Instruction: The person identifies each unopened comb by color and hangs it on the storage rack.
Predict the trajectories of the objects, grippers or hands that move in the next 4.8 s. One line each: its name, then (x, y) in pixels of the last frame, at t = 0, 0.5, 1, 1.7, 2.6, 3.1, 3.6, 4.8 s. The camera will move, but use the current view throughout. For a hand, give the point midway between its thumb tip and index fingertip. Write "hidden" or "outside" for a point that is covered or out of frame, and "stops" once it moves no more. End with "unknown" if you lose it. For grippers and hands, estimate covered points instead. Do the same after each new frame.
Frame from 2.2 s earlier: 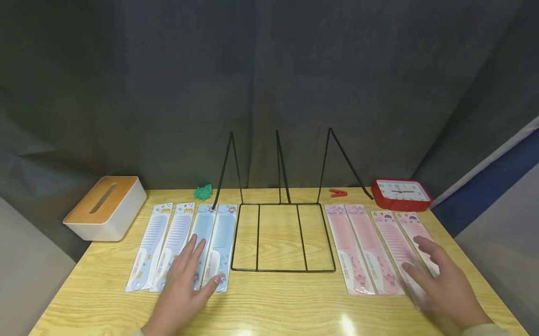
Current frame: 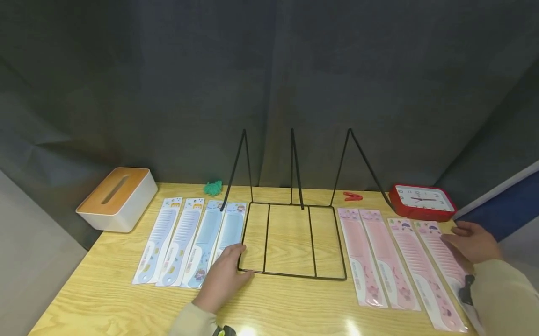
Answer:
packaged pink wide-tooth comb: (452, 270) (452, 270) (448, 268) hidden (439, 272) (388, 274) (343, 287) (297, 265)
right hand: (455, 227) (443, 227) (438, 226) unknown

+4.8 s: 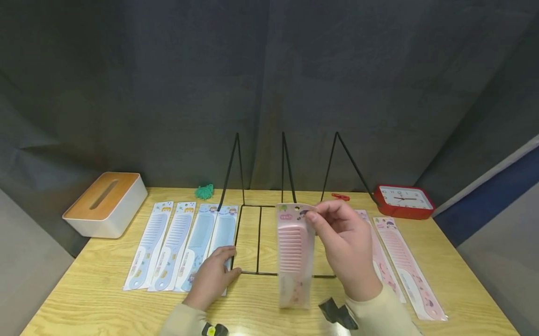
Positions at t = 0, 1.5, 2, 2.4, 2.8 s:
packaged pink wide-tooth comb: (295, 256) (284, 225) (283, 206) (276, 184) (282, 172)
right hand: (317, 212) (308, 186) (303, 166) (300, 151) (298, 140)

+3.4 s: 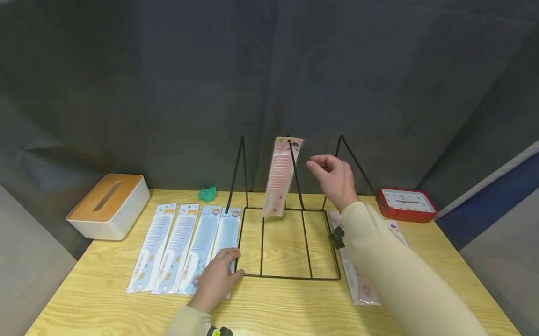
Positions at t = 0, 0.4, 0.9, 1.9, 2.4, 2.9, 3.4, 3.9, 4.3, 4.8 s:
packaged pink wide-tooth comb: (398, 234) (398, 234) (398, 234) (398, 234) (398, 234) (392, 250) (400, 265) (413, 277) (416, 279) (412, 290)

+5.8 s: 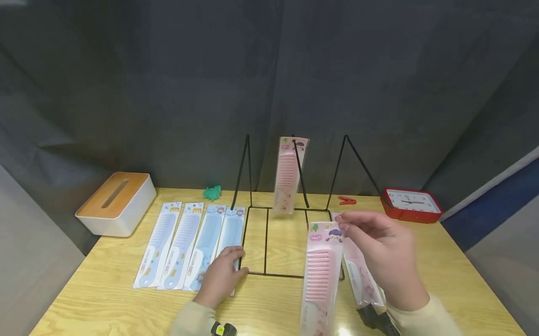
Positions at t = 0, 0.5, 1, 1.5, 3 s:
packaged pink wide-tooth comb: (321, 283) (306, 269) (303, 256) (288, 231) (286, 190)
right hand: (348, 219) (334, 208) (328, 198) (320, 197) (308, 154)

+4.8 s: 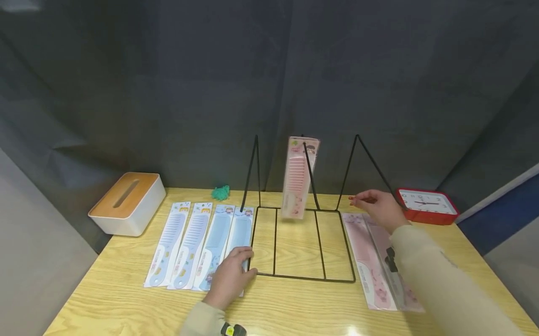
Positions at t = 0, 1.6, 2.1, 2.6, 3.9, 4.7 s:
packaged pink fine-tooth comb: (387, 259) (393, 258) (406, 261) (418, 259) (373, 291) (368, 278)
right hand: (359, 201) (388, 219) (396, 215) (396, 201) (340, 223) (332, 208)

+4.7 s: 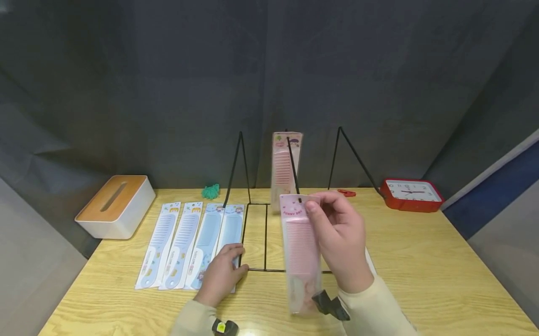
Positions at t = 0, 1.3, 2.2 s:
packaged pink fine-tooth comb: (301, 254) (287, 220) hidden
right hand: (314, 200) (308, 173) unknown

